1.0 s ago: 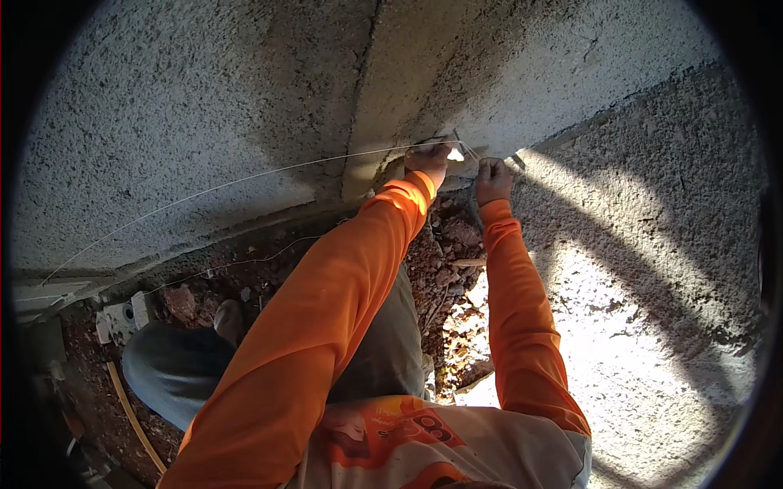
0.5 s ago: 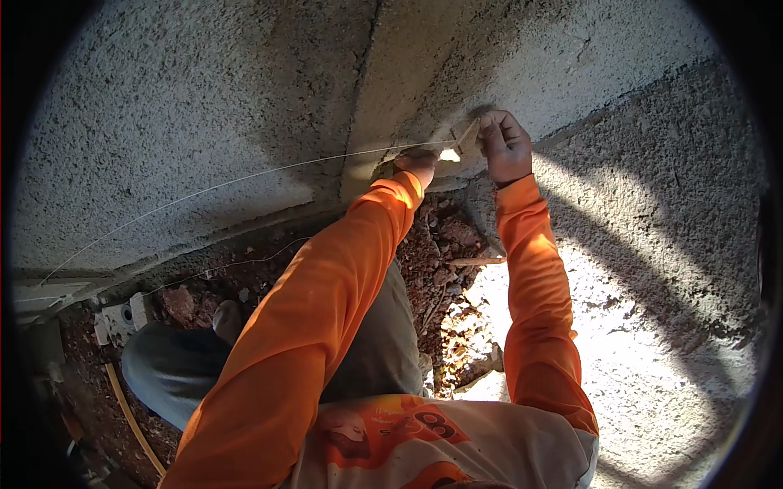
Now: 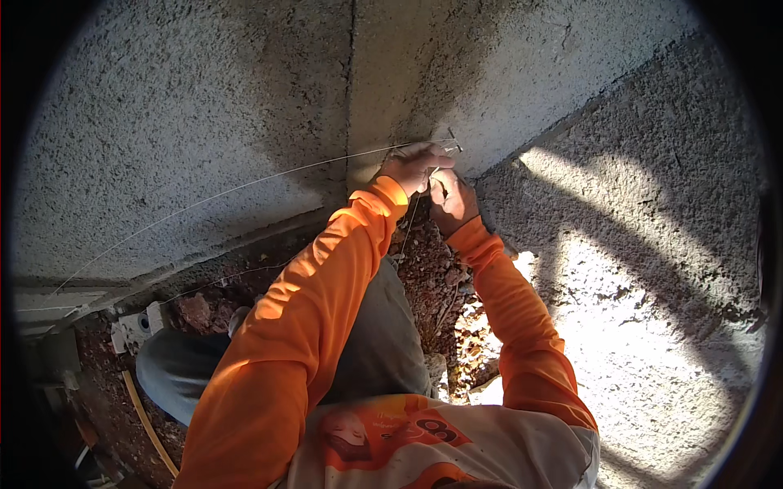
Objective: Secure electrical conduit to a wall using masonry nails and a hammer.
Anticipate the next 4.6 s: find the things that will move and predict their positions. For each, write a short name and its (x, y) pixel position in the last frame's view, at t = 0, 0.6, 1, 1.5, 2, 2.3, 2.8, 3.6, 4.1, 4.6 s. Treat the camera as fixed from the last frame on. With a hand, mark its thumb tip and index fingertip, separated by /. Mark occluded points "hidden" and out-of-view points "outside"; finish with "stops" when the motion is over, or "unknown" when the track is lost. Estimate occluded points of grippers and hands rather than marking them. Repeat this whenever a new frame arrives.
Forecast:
thin white string line: (443, 156) (455, 148) (447, 147) (449, 146) (452, 143) (456, 144) (447, 141) (442, 139) (415, 148) (415, 148)
left hand: (435, 150)/(445, 152) (452, 158)/(451, 151) (445, 153)/(449, 158) (450, 159)/(455, 165) (443, 160)/(449, 163) (426, 159)/(431, 159) (394, 171)/(398, 172) (213, 393)/(203, 379) (173, 423)/(167, 416) (175, 458)/(172, 447)
right hand: (440, 180)/(442, 177) (465, 152)/(459, 159) (459, 160)/(449, 150) (461, 157)/(453, 152) (470, 156)/(474, 148) (487, 136)/(497, 127) (482, 135)/(492, 135) (445, 199)/(443, 181) (264, 314)/(262, 306) (288, 326)/(295, 322)

